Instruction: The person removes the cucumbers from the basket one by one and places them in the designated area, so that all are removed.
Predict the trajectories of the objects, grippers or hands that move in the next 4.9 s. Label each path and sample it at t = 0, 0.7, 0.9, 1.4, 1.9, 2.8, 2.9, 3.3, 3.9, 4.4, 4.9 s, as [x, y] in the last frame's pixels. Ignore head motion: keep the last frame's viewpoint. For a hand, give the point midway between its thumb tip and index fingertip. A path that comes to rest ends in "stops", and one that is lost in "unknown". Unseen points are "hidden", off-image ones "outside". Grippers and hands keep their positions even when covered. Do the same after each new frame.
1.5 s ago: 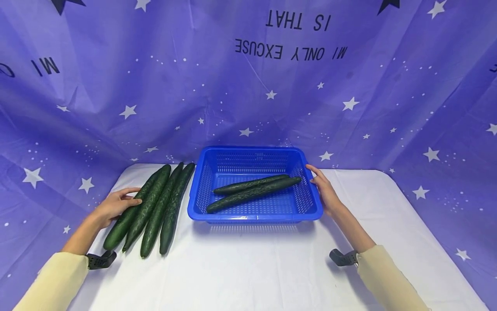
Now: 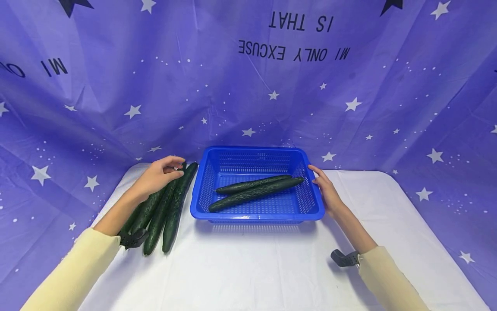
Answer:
dark green cucumber: [252, 184] [252, 184] [252, 184] [252, 184] [252, 184] [252, 184] [252, 184] [252, 183] [253, 174] [247, 161] [233, 156]
left hand: [182, 167] [234, 155] [238, 156] [250, 163] [260, 169] [259, 181] [260, 182] [260, 182] [259, 173] [253, 157] [238, 151]

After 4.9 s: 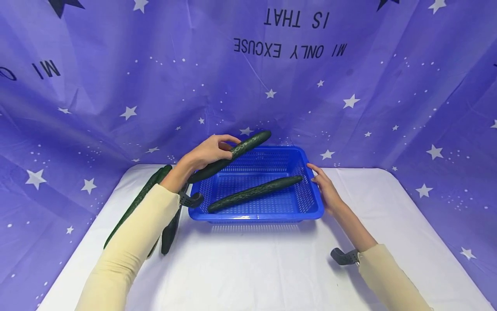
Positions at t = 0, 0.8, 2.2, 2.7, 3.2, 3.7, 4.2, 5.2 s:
dark green cucumber: [231, 155] [181, 166] [119, 200] [119, 203] [120, 206] stops
left hand: [235, 150] [183, 158] [127, 187] unknown

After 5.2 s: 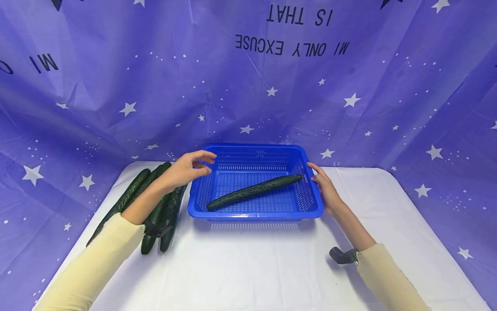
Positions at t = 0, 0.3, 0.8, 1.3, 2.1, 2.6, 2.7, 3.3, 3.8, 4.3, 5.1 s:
long dark green cucumber: [254, 190] [254, 190] [254, 190] [254, 190] [255, 189] [256, 182] [256, 179] [252, 156] [229, 143] [185, 149] [127, 181]
left hand: [211, 165] [232, 160] [254, 171] [262, 181] [266, 186] [266, 177] [266, 173] [261, 146] [235, 130] [189, 134] [135, 161]

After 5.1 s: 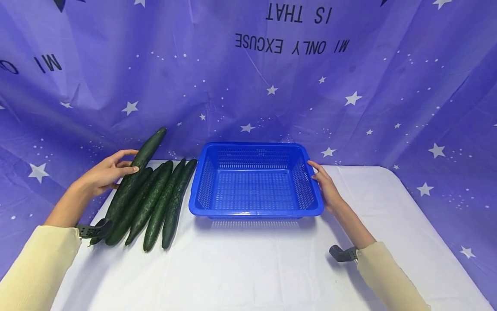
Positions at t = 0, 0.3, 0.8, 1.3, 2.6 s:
long dark green cucumber: [130, 179] [121, 185] [113, 192] [108, 197] [112, 203]
left hand: [137, 159] [128, 164] [121, 171] [115, 178] [115, 180]

